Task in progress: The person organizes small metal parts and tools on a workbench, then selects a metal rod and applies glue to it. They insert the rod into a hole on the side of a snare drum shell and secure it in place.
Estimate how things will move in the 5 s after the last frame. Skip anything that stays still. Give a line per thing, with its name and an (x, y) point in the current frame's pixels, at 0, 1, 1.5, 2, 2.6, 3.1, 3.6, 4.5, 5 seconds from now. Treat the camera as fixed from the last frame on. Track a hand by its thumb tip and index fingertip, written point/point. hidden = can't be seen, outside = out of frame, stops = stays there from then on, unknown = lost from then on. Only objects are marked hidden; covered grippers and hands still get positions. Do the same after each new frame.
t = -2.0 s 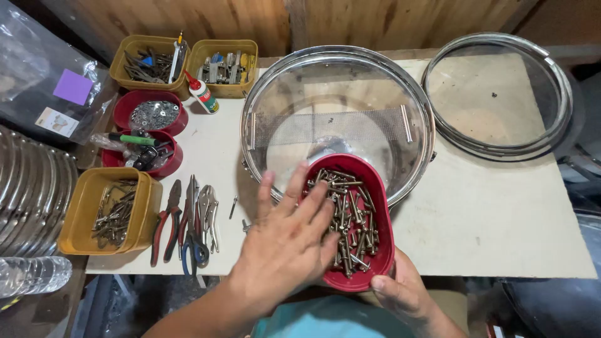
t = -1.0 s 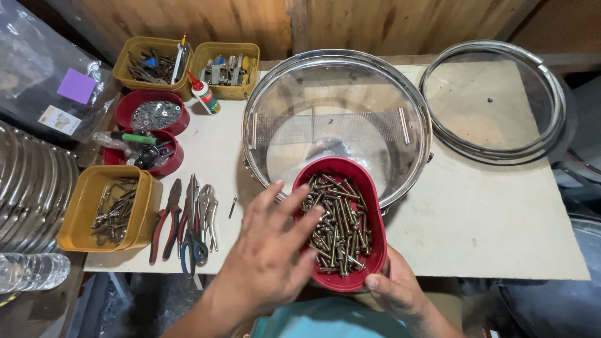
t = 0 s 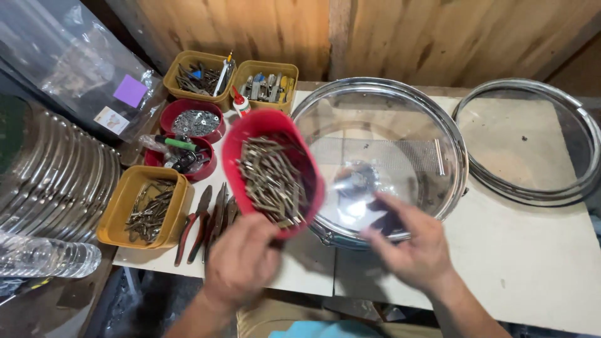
red oval tub of tension rods: (272, 175) (186, 112) stops
white glue bottle with red cap: (241, 104) (241, 104) (241, 104) (241, 104) (243, 104) (220, 135) (140, 252) (53, 305) (177, 200)
left hand: (261, 241)/(273, 227) (215, 126)/(201, 118) (214, 119)/(205, 123) (231, 100)/(218, 94) (253, 109)/(241, 105) (228, 135)/(212, 130) (151, 250)/(130, 254) (64, 296)/(44, 309) (193, 204)/(171, 196)
right hand: (363, 236)/(375, 194) (372, 187)/(379, 173) (372, 187)/(379, 175) (376, 187)/(381, 177) (376, 185)/(380, 176) (377, 188)/(383, 178) stops

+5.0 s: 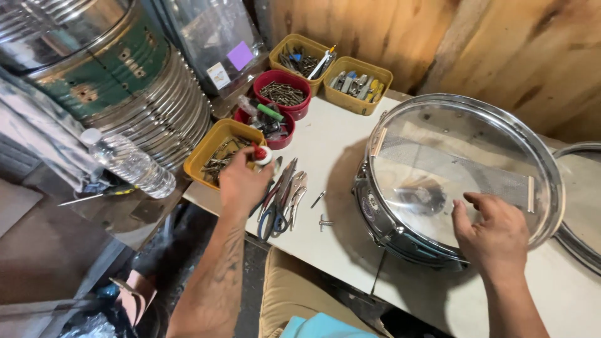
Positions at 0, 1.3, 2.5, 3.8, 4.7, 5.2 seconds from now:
white glue bottle with red cap: (261, 158) (292, 143) stops
yellow tub of drum lugs: (357, 85) (360, 83) (336, 126) (335, 132) stops
yellow pencil: (330, 53) (330, 53) (330, 53) (330, 53) (315, 45) (298, 46)
left hand: (275, 165)/(256, 153) (357, 114)/(365, 93) (334, 159)/(339, 142) (329, 77)/(330, 78) (324, 70)/(321, 72) (317, 74)/(314, 65)

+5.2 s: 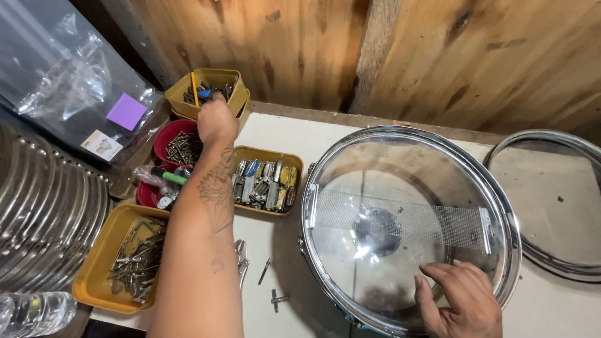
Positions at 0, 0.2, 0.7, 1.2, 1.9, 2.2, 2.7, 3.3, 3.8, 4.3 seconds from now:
yellow tub of tools and screws: (206, 92) (204, 88) (201, 75) (212, 201) outside outside outside outside outside outside
yellow pencil: (194, 89) (192, 83) (187, 63) (165, 252) outside outside outside outside outside outside
bunch of steel wrenches: hidden hidden hidden (225, 259) outside outside outside outside outside outside
steel pliers and blue tool bunch: (205, 93) (201, 89) (202, 69) (211, 195) outside outside outside outside outside (293, 331)
left hand: (227, 118)/(221, 107) (218, 111)/(214, 100) (216, 105)/(203, 107) (226, 270)/(205, 287) outside outside outside (261, 279)/(267, 266) (289, 317)/(281, 316) (273, 283)/(264, 276)
right hand: (417, 275)/(423, 268) (419, 274)/(423, 270) (425, 281)/(428, 273) outside outside/(365, 331) (367, 336)/(364, 322) outside outside outside outside

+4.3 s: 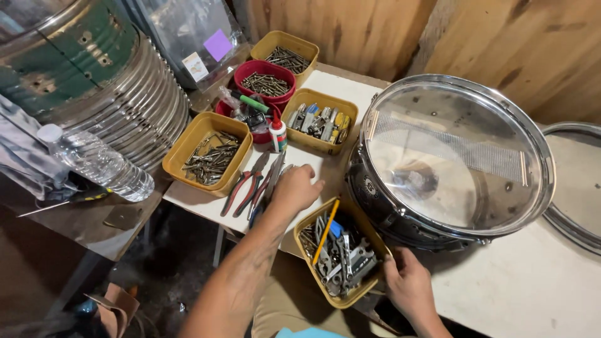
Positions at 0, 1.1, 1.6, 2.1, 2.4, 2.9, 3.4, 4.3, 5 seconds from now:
yellow tub of tools and screws: (343, 253) (334, 237) stops
metal tension rod: hidden hidden hidden hidden hidden (311, 181) (327, 207) (352, 249) (447, 270)
yellow pencil: (326, 231) (356, 220) (356, 220) (356, 220) (356, 220) (356, 220) (356, 220) (356, 220) (331, 196)
bunch of steel wrenches: (347, 259) (353, 247) stops
steel pliers and blue tool bunch: (331, 235) (319, 221) stops
left hand: (324, 183)/(315, 180) (309, 179)/(311, 182) (321, 175)/(316, 177) (385, 159)/(380, 149) (434, 170)/(429, 153) (313, 171)/(320, 140) (359, 236)/(374, 221) (371, 248)/(372, 238) (312, 206)/(306, 201)
right hand: (388, 257)/(387, 258) (454, 306)/(450, 293) (501, 271)/(497, 268) (496, 273)/(494, 268) (502, 275)/(499, 271) (503, 274)/(503, 270) (428, 283)/(425, 276) (429, 273)/(434, 270) (444, 274)/(446, 265)

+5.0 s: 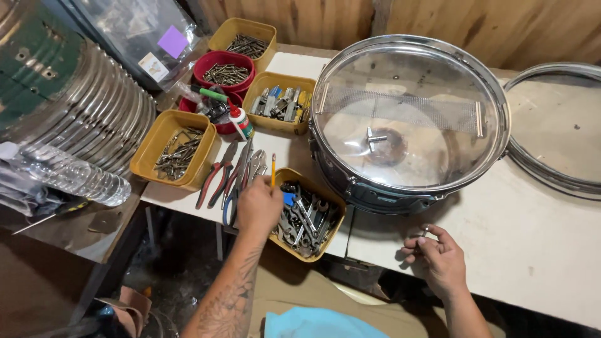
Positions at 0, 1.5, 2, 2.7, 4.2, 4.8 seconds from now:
yellow pencil: (273, 174) (279, 216) (285, 187) (272, 185) (283, 189) (265, 175)
bunch of steel wrenches: (305, 219) (305, 219) (305, 219) (305, 219) (293, 193) (277, 182)
left hand: (276, 188)/(272, 184) (283, 194)/(272, 192) (317, 210)/(282, 191) (282, 190)/(285, 192) (286, 214)/(285, 206) (283, 195)/(284, 176)

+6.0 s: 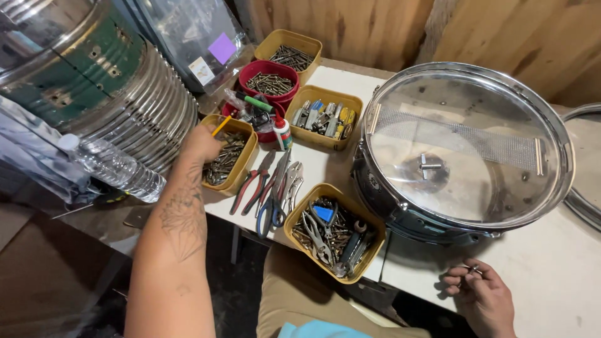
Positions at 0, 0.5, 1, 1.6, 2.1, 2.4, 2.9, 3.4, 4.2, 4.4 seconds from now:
yellow pencil: (221, 127) (206, 112) (209, 131) (214, 156) (214, 156) (214, 156) (214, 156) (214, 156) hidden hidden
steel pliers and blue tool bunch: (321, 223) (321, 223) (321, 223) (331, 244) (323, 222) (325, 221) (335, 201) (323, 194) (224, 136) hidden
left hand: (227, 144)/(222, 136) (208, 131)/(206, 121) (238, 135)/(236, 126) (337, 226)/(339, 224) (310, 234)/(318, 233) (310, 238)/(325, 223) (315, 212)/(331, 202) (316, 192)/(314, 201) (228, 146)/(214, 150) (252, 141)/(232, 132)

